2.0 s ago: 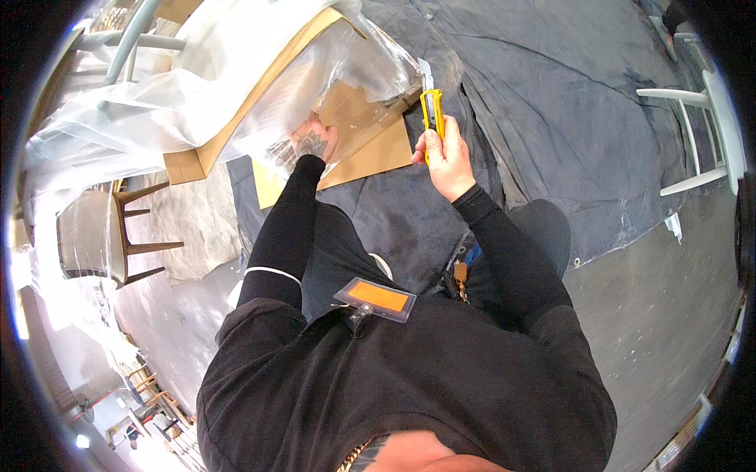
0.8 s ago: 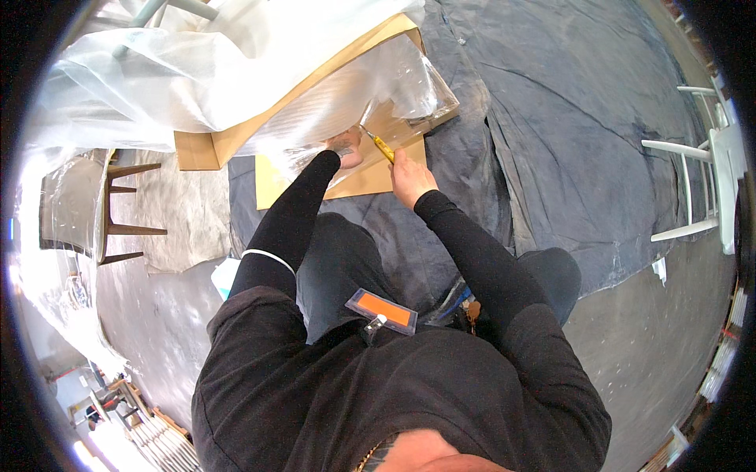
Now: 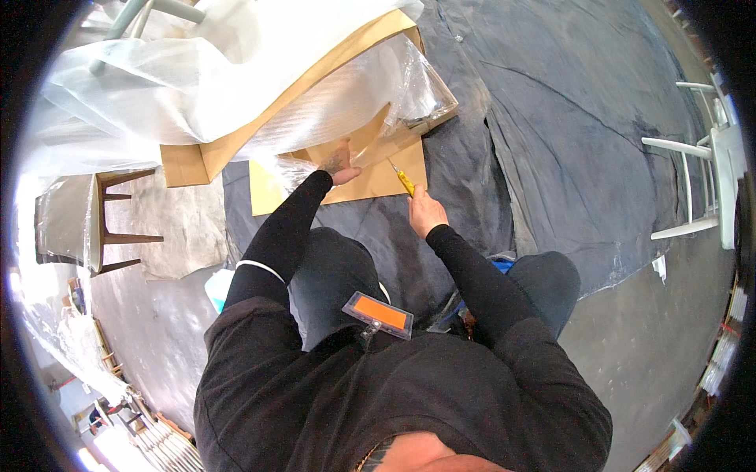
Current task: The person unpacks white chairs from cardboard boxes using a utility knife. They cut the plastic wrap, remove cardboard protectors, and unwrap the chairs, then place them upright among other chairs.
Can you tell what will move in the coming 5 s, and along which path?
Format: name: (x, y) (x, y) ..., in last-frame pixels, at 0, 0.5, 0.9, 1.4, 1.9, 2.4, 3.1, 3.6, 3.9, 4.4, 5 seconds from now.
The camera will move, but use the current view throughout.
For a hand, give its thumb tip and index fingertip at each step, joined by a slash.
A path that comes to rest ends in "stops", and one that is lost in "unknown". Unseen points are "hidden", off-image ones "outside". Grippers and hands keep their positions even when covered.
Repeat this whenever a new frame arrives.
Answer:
yellow utility knife: (405, 182) (409, 182) (390, 178) (401, 214) (463, 197) (453, 231) (335, 402) (341, 392) (232, 454) hidden hidden
clear plastic wrap: (384, 118) (389, 130) (367, 154) (283, 196) (217, 233) (207, 218) (207, 218) (207, 218) (207, 218) (207, 218) hidden
left hand: (358, 170)/(351, 145) (373, 180)/(371, 169) (368, 189)/(367, 176) (340, 224)/(340, 220) (296, 257)/(301, 230) (337, 205)/(318, 180) (344, 204)/(332, 195) (344, 206)/(332, 197) (344, 203)/(334, 195) (337, 212)/(323, 190) unknown
right hand: (408, 197)/(416, 192) (413, 200)/(422, 197) (399, 194)/(407, 189) (405, 228)/(412, 225) (459, 186)/(449, 191) (465, 218)/(448, 200) (376, 461)/(346, 445) (375, 426)/(344, 409) (355, 422)/(354, 407) unknown

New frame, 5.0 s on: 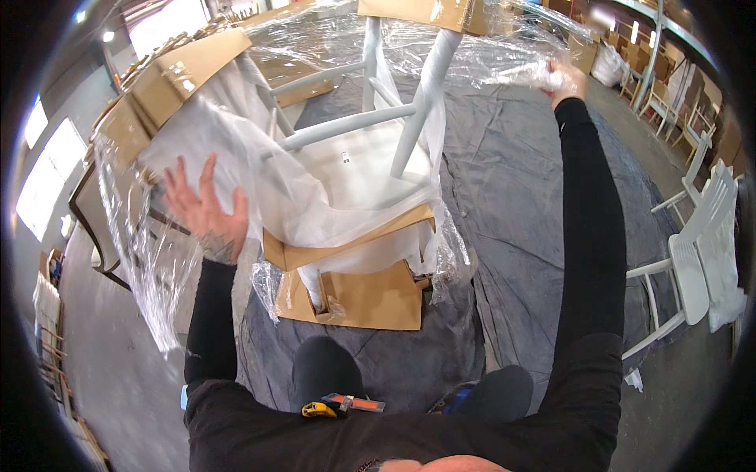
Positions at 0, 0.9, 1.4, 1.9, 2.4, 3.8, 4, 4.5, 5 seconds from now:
clear plastic wrap: (437, 50) (312, 30) stops
narrow curved cardboard protector: (419, 12) (419, 12) (429, 9) outside outside (422, 13) outside (428, 39) outside
narrow curved cardboard protector: (195, 68) (195, 68) (195, 68) (214, 51) (218, 53) (186, 7) (194, 4) (186, 8) (196, 15)
left hand: (240, 187)/(220, 151) (164, 217)/(179, 222) (178, 125)/(161, 112) (184, 115)/(146, 122) (189, 107)/(154, 108) outside outside outside outside/(145, 4)
right hand: (558, 55)/(556, 56) (539, 59)/(557, 75) (470, 42)/(521, 26) outside outside outside outside (503, 11)/(511, 17) outside

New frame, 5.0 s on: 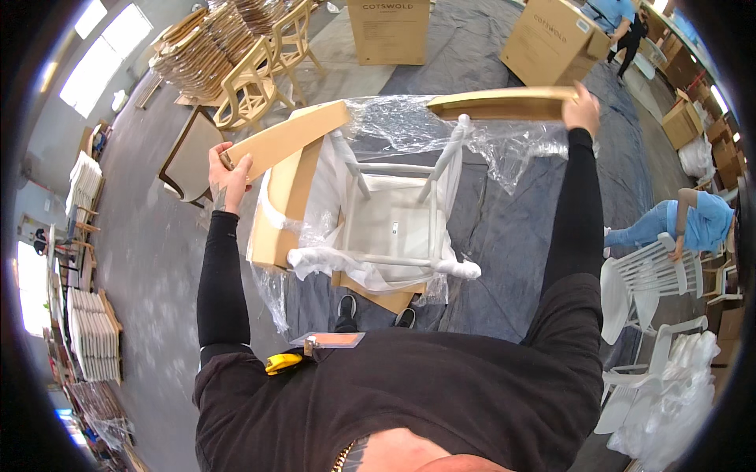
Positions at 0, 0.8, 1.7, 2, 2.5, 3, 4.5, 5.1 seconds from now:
clear plastic wrap: (402, 123) (402, 123) (402, 123) (402, 123) (336, 147) (287, 161) (434, 144) (434, 144)
narrow curved cardboard protector: (502, 104) (497, 125) (484, 122) (465, 149) (455, 133) stops
narrow curved cardboard protector: (286, 137) (121, 133) (172, 283) (172, 278) (189, 202) (202, 146) (287, 50) (332, 63)
wide curved cardboard protector: (283, 203) (283, 203) (283, 203) (283, 203) (283, 203) (283, 203) (297, 172) (117, 175)
left hand: (248, 155)/(231, 145) (99, 191)/(111, 171) (166, 329)/(174, 321) (166, 324)/(178, 320) (178, 237)/(189, 238) (183, 176)/(194, 178) (273, 65)/(279, 70) (310, 69)/(314, 76)
right hand: (571, 96)/(576, 79) (551, 183)/(567, 164) (497, 195)/(510, 158) (419, 200)/(444, 180) (263, 260)/(273, 263) (195, 168)/(201, 173) (288, 161)/(321, 134) (90, 154)/(51, 181)

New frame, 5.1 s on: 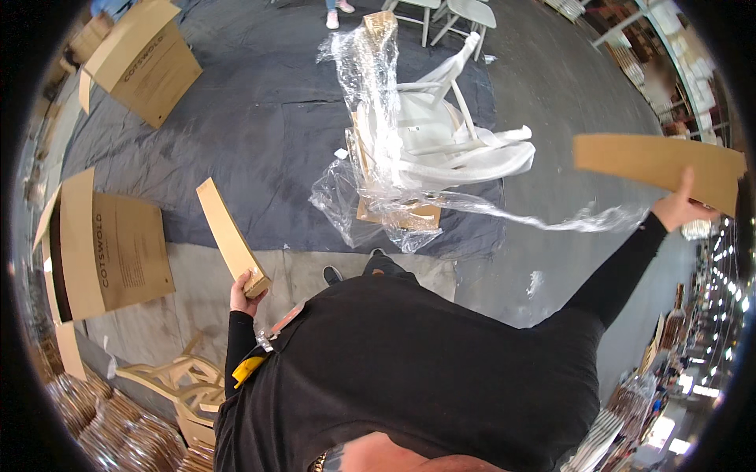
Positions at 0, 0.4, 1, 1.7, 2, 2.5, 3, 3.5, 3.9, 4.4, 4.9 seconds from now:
clear plastic wrap: (372, 130) (372, 130) (372, 130) (372, 130) (372, 130) (372, 130) (372, 130) (349, 57) (346, 73) outside (263, 47)
narrow curved cardboard protector: (379, 31) (379, 31) (379, 31) (379, 31) (379, 31) (379, 31) (388, 27) (383, 28) outside (297, 23) (283, 62)
narrow curved cardboard protector: (230, 236) (226, 219) (68, 295) hidden hidden hidden hidden hidden hidden hidden hidden
wide curved cardboard protector: (661, 165) (573, 82) (134, 130) hidden (42, 261) hidden hidden hidden hidden hidden hidden
left hand: (247, 269)/(252, 266) (244, 243)/(248, 243) (83, 330)/(81, 315) (81, 294)/(85, 284) (120, 303)/(127, 298) (120, 180)/(121, 192) (296, 41)/(299, 48) (370, 21)/(366, 27) (309, 33)/(331, 34) outside (208, 43)/(209, 44)
right hand: (691, 166)/(721, 194) (660, 137)/(649, 106) (187, 75)/(191, 52) unknown

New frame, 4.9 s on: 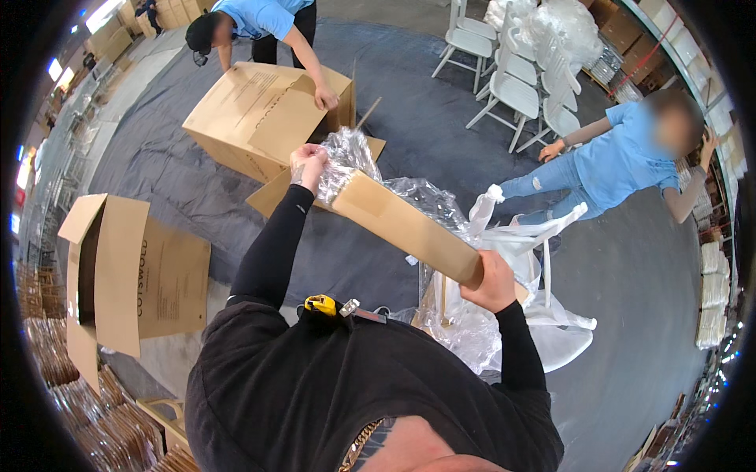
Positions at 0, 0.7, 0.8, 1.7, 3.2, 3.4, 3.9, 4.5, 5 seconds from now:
clear plastic wrap: (396, 195) (376, 247) (366, 250) (354, 310) (419, 378) (431, 411) (462, 367) stops
narrow curved cardboard protector: (419, 234) (561, 209) (504, 187) (69, 305) hidden hidden hidden hidden hidden
white foam wrapping sheet: (549, 319) (549, 319) (549, 319) (549, 319) (549, 319) (549, 319) (471, 312) (478, 323) (470, 289)
left hand: (325, 149)/(325, 150) (272, 254)/(285, 260) (261, 261)/(252, 262) (84, 359)/(66, 345) (308, 317)/(311, 306) (333, 294)/(337, 283) (492, 216)/(502, 207) (482, 218)/(482, 209) (492, 206)/(491, 195)
right hand: (463, 283)/(477, 253) (594, 230)/(590, 202) (507, 207)/(509, 182) (268, 288)/(273, 269) (423, 453)/(424, 453) (463, 438)/(465, 435) (475, 326)/(478, 335) (497, 369)/(495, 374) (461, 317)/(464, 322)

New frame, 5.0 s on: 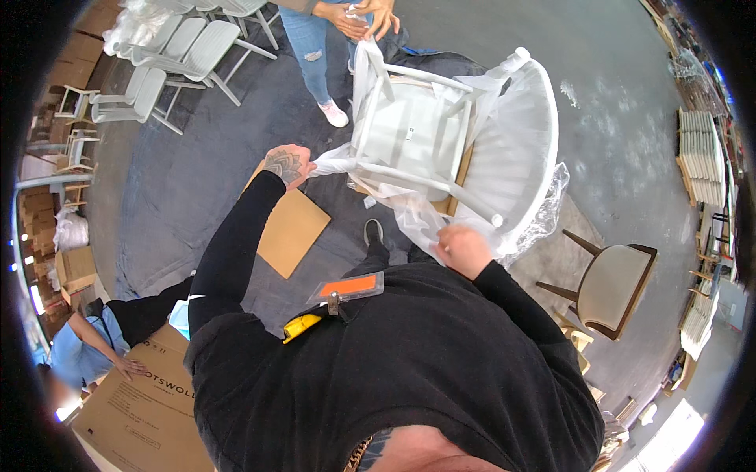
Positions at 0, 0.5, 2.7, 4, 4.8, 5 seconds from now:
white wooden chair: (411, 132) (411, 132) (390, 139) (397, 140) (394, 113) (388, 92)
white foam wrapping sheet: (411, 215) (394, 219) (579, 190) hidden hidden hidden
left hand: (313, 165)/(299, 163) (279, 221)/(274, 220) (308, 196)/(305, 200) (293, 184)/(319, 178) (200, 159)/(210, 161) (153, 193)/(160, 200)
right hand: (440, 247)/(447, 241) (480, 209)/(482, 199) (548, 182)/(553, 182) (431, 128)/(436, 125) (430, 42)/(435, 44) outside/(430, 0)

